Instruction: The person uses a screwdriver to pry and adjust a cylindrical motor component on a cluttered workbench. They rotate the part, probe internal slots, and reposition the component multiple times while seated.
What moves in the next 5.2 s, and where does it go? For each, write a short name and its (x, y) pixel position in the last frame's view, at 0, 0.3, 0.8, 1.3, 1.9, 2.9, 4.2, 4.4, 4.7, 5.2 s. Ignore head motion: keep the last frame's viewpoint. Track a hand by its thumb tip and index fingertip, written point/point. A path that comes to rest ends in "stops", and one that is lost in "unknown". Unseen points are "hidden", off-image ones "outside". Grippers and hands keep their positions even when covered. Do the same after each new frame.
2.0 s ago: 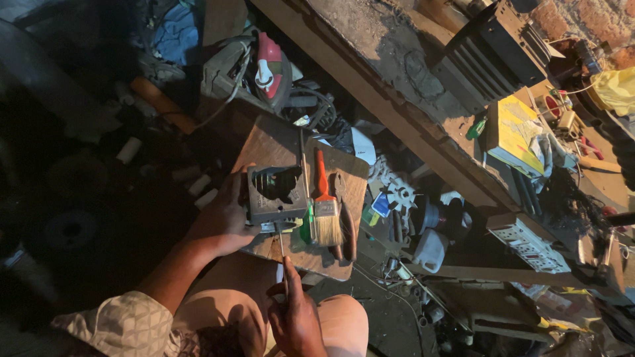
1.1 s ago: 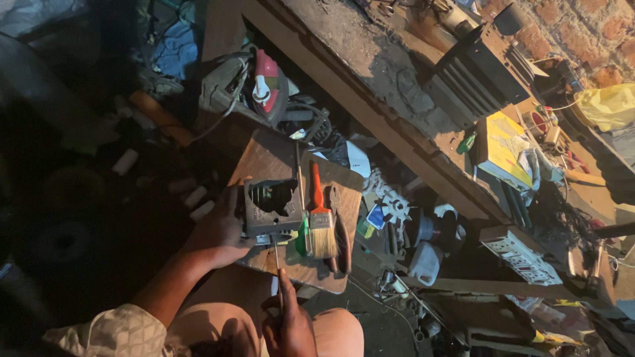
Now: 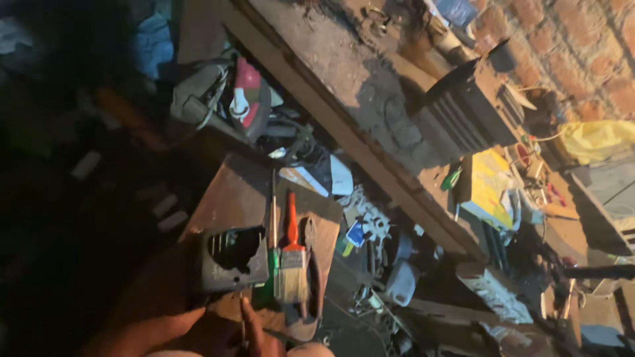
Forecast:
dark metal motor with broken square housing: (234, 260) (232, 258) (234, 250) (237, 249) (238, 251) (240, 248) stops
dark-handled screwdriver: (244, 322) (241, 318) (244, 305) stops
left hand: (208, 302)/(203, 235) (210, 297)/(210, 239) (216, 273)/(196, 212) (229, 277)/(214, 215) (222, 288)/(214, 212) (219, 284)/(217, 217) (218, 282)/(217, 217) (216, 281)/(221, 222) (217, 281)/(219, 221) (217, 281)/(215, 214)
right hand: (241, 342)/(245, 297) (241, 337)/(242, 295) (243, 327)/(248, 288) (244, 326)/(249, 286) (241, 331)/(251, 290) (246, 332)/(251, 288) (242, 327)/(251, 287) stops

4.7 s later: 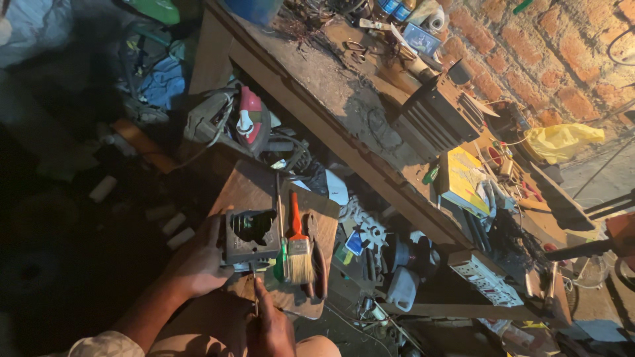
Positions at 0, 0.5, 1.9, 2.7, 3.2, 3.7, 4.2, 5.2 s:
left hand: (233, 270)/(232, 217) (232, 270)/(229, 211) (237, 267)/(234, 205) (236, 270)/(230, 204) (236, 270)/(233, 208) (236, 268)/(230, 205) (233, 270)/(229, 207) (236, 271)/(236, 209)

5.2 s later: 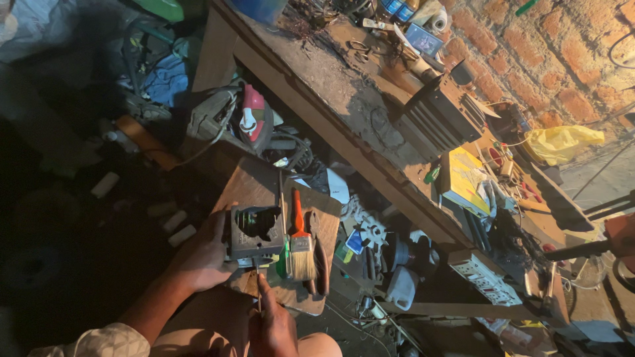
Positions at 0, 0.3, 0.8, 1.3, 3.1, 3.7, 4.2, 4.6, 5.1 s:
left hand: (239, 267)/(240, 205) (237, 266)/(234, 205) (237, 265)/(233, 204) (238, 266)/(237, 203) (240, 263)/(231, 193) (241, 272)/(236, 245) (248, 266)/(233, 201) (240, 260)/(233, 200) (246, 257)/(249, 218)
right hand: (259, 309)/(263, 274) (256, 310)/(264, 275) (257, 309)/(265, 274) (258, 314)/(265, 275) (272, 301)/(264, 276) (259, 315)/(262, 277) stops

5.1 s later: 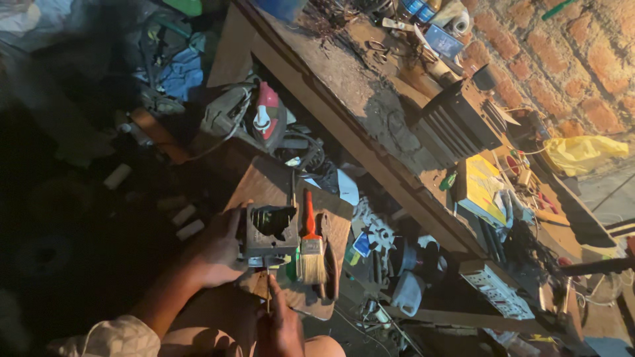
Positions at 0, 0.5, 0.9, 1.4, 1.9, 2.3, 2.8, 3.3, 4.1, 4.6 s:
left hand: (257, 257)/(261, 218) (247, 258)/(250, 202) (245, 260)/(251, 209) (246, 259)/(250, 207) (249, 259)/(249, 218) (246, 257)/(250, 204) stops

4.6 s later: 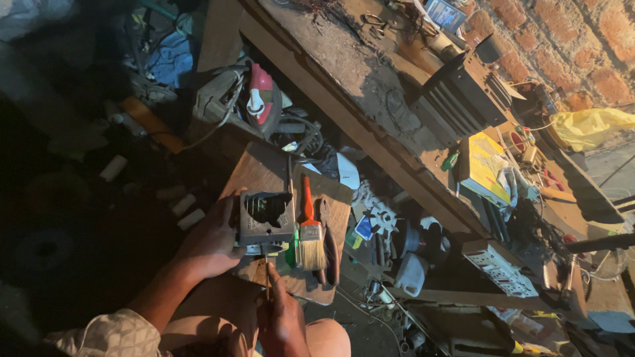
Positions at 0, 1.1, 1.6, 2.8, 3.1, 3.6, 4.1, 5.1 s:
right hand: (266, 304)/(272, 265) (267, 292)/(272, 261) (264, 301)/(273, 264) (274, 289)/(271, 266) (274, 289)/(271, 267) (271, 292)/(270, 267) (266, 299)/(272, 267) (263, 302)/(272, 264)

